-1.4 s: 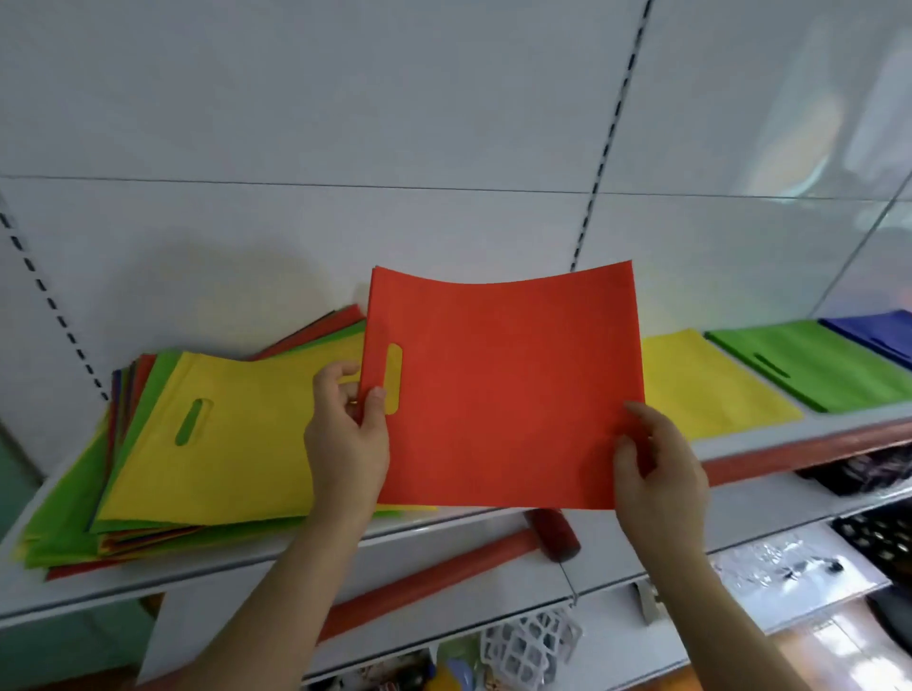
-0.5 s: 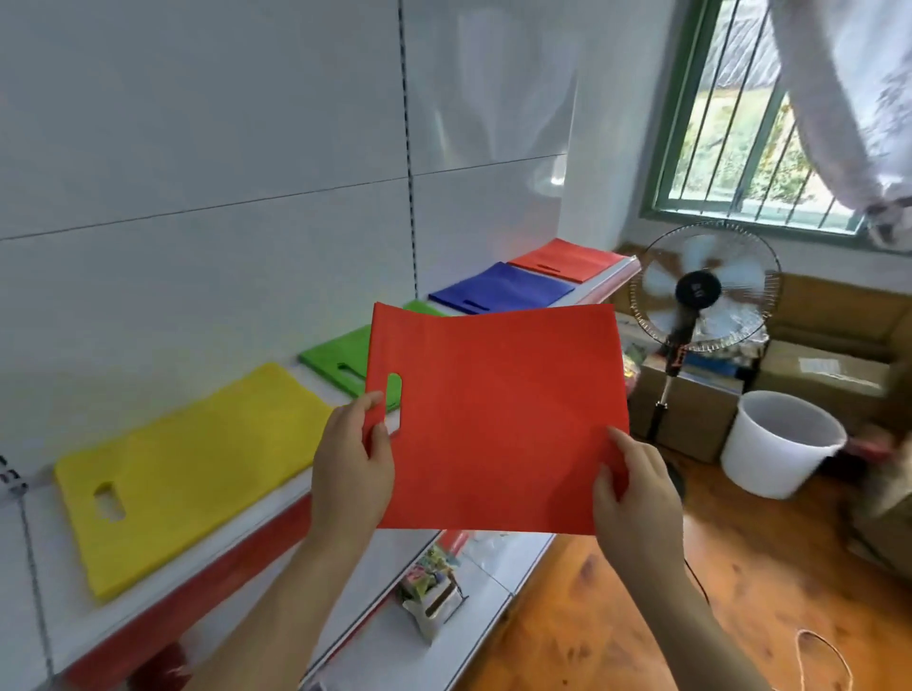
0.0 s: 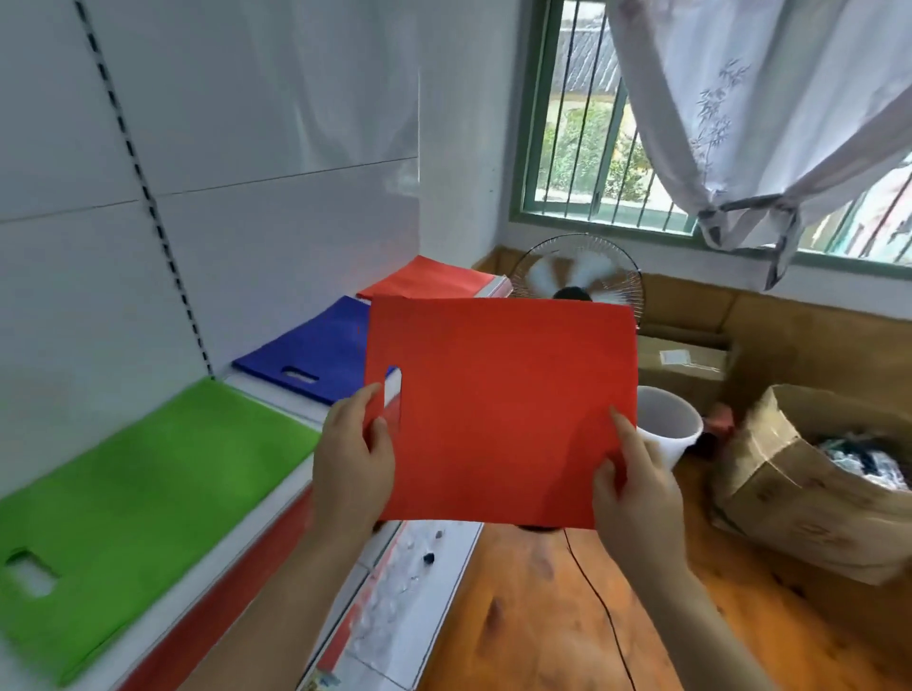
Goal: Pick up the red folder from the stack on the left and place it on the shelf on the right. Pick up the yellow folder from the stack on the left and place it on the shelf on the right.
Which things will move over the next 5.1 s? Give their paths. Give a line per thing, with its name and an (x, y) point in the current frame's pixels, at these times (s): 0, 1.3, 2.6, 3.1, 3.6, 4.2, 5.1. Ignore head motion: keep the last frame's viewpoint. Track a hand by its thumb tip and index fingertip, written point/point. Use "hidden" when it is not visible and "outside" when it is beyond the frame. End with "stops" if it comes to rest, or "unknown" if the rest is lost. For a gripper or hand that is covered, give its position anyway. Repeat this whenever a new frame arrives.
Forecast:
red folder-like bag: (503, 410) (445, 281) (403, 293) stops
left hand: (375, 425)/(374, 390) (407, 295)/(395, 283) (403, 312)/(379, 313) (370, 397)/(325, 411) outside unknown
right hand: (612, 471)/(618, 418) (502, 270)/(493, 256) (440, 291)/(430, 283) (401, 352)/(364, 340) (272, 611)/(196, 594) unknown

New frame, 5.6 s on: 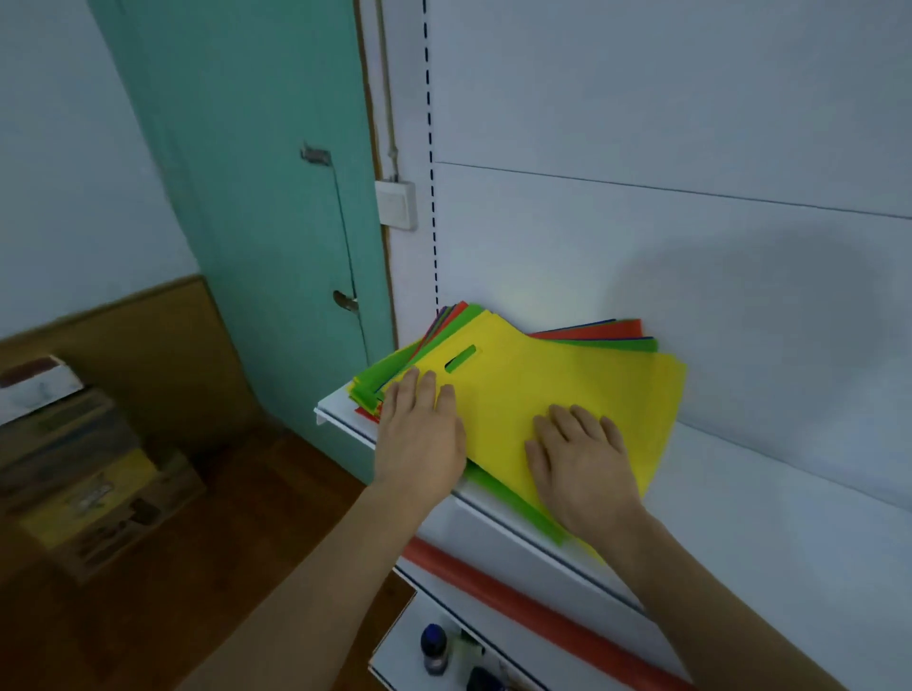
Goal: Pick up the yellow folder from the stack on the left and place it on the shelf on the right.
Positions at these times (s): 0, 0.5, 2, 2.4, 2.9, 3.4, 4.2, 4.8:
yellow folder-like bag: (539, 406) (553, 420) (614, 346) (635, 345) outside outside outside outside
left hand: (458, 419)/(445, 386) (476, 432)/(451, 417) (508, 325)/(512, 341) (515, 333)/(531, 336) (751, 461)/(764, 452) outside outside outside
right hand: (533, 446)/(541, 428) (602, 461)/(662, 461) (783, 422)/(785, 450) (821, 474)/(866, 469) outside outside outside outside

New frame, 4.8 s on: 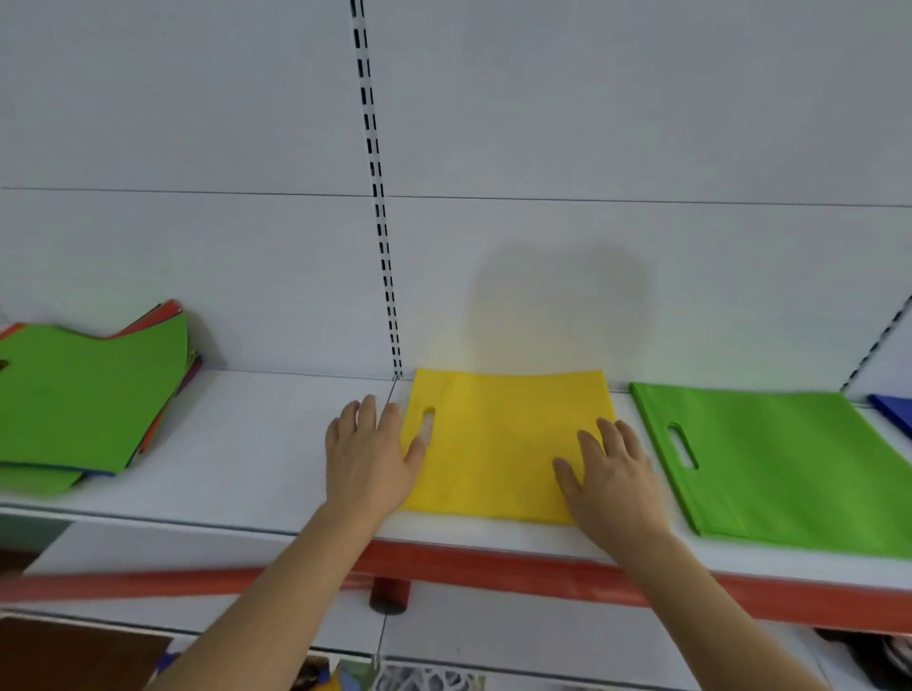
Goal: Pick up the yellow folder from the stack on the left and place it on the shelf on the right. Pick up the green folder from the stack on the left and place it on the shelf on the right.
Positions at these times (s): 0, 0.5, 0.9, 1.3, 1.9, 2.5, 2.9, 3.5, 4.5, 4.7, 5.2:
green folder-like bag: (86, 395) (86, 395) (86, 395) (114, 388) (128, 396) (142, 395) (156, 391) (164, 354) (219, 397) (329, 448) (718, 603)
left hand: (420, 436)/(390, 412) (197, 472)/(174, 436) (4, 483)/outside (4, 424)/outside (24, 428)/outside (42, 449)/(22, 379) (32, 417)/(55, 405) (66, 378)/(61, 357) (128, 376)/(118, 337) (219, 398)/(236, 389) (536, 492)/(550, 480)
right hand: (559, 463)/(585, 436) (319, 476)/(356, 435) (137, 484)/(186, 442) (91, 422)/(137, 392) (142, 422)/(169, 426) (189, 415)/(222, 389) (240, 408)/(238, 411) (225, 380)/(235, 346) (335, 499)/(335, 466) (469, 573)/(465, 527) outside

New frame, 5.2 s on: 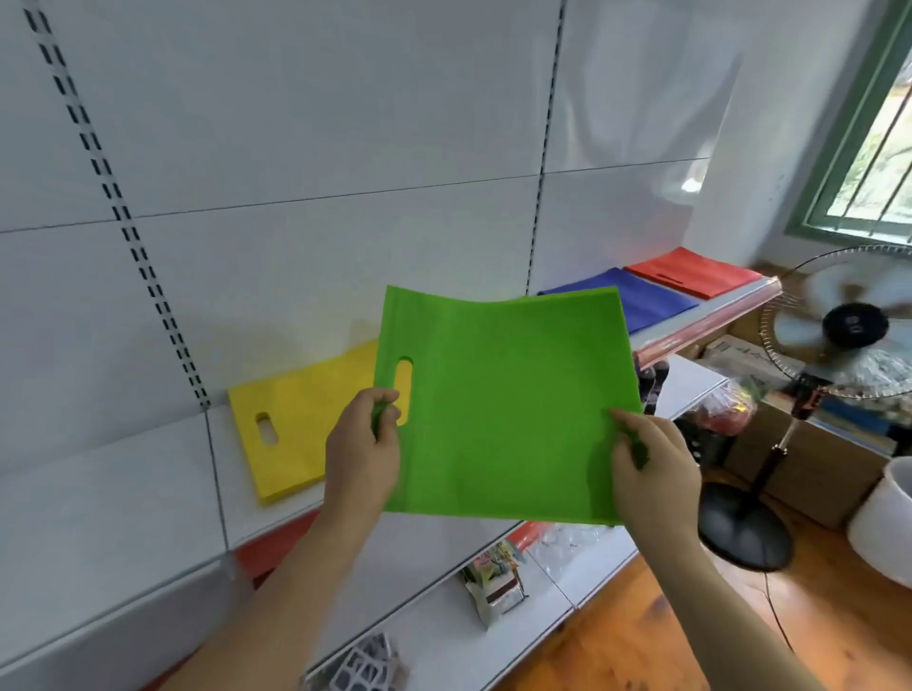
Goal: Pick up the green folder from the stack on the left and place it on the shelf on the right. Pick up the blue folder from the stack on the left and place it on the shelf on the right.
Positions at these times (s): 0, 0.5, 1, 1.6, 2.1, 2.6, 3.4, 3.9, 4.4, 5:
green folder-like bag: (509, 406) (540, 345) (513, 344) (500, 353) (501, 344) stops
blue folder-like bag: outside outside outside outside outside outside outside outside outside (62, 517)
left hand: (388, 413)/(393, 400) (454, 352)/(454, 339) (456, 363)/(447, 355) (448, 375)/(439, 376) (457, 369)/(430, 364) (390, 429)/(341, 423) outside outside outside outside
right hand: (624, 450)/(612, 419) (639, 361)/(629, 334) (588, 325)/(575, 312) (557, 343)/(559, 338) (548, 334)/(545, 318) (470, 382)/(456, 364) (15, 675)/(29, 584) outside outside outside

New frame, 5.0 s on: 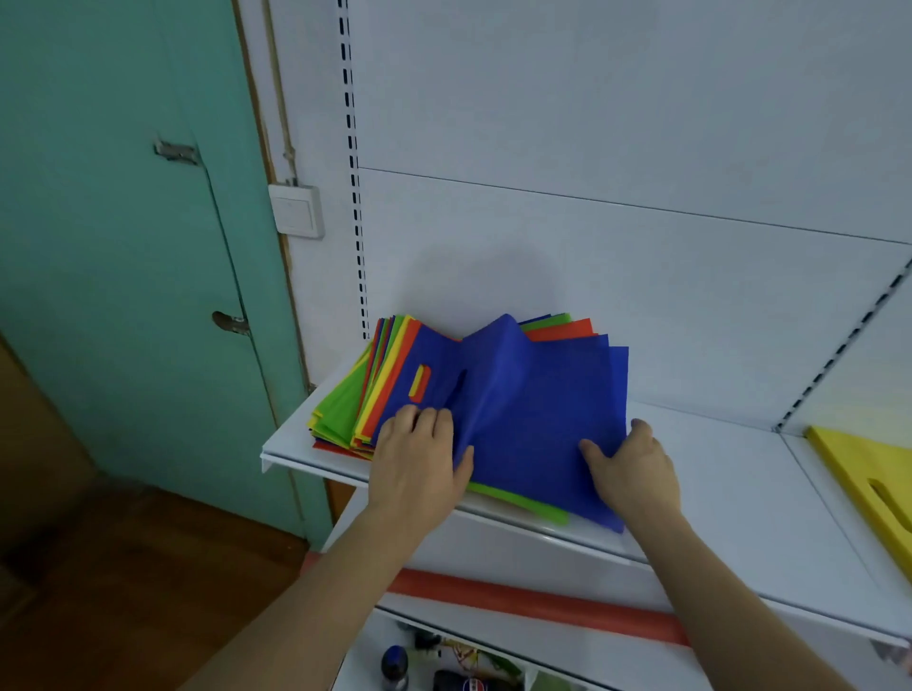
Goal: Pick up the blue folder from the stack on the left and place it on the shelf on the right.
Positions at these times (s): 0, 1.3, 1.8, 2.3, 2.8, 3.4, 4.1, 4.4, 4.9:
blue folder-like bag: (530, 413) (578, 388) (589, 345) (632, 377) outside outside outside outside outside
left hand: (468, 450)/(440, 423) (482, 401)/(456, 377) (455, 351)/(469, 350) (489, 362)/(495, 340) (756, 466)/(781, 448) outside outside outside outside
right hand: (588, 447)/(628, 441) (695, 409)/(688, 403) (683, 405)/(685, 399) (765, 468)/(760, 435) outside outside unknown

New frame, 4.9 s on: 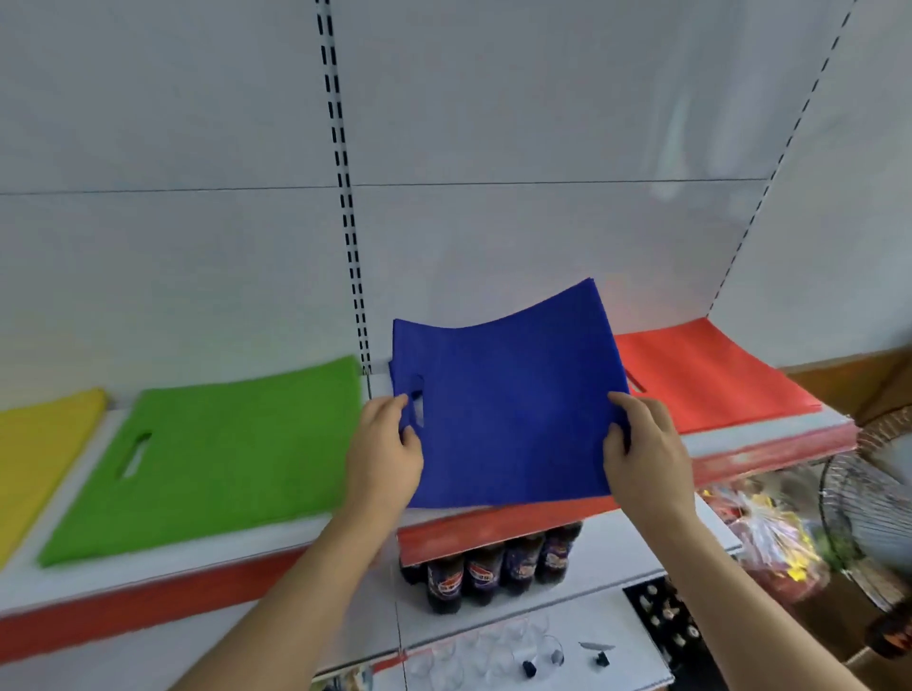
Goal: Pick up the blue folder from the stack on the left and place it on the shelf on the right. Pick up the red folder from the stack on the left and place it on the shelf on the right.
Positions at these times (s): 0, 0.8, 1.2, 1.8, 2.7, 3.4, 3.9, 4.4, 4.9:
left hand: (404, 428)/(402, 398) (427, 428)/(405, 427) (425, 421)/(401, 414) (272, 525)/(218, 511) outside outside outside outside outside
right hand: (620, 432)/(613, 400) (582, 416)/(584, 394) (572, 413)/(576, 400) (396, 482)/(396, 434) outside outside outside outside outside

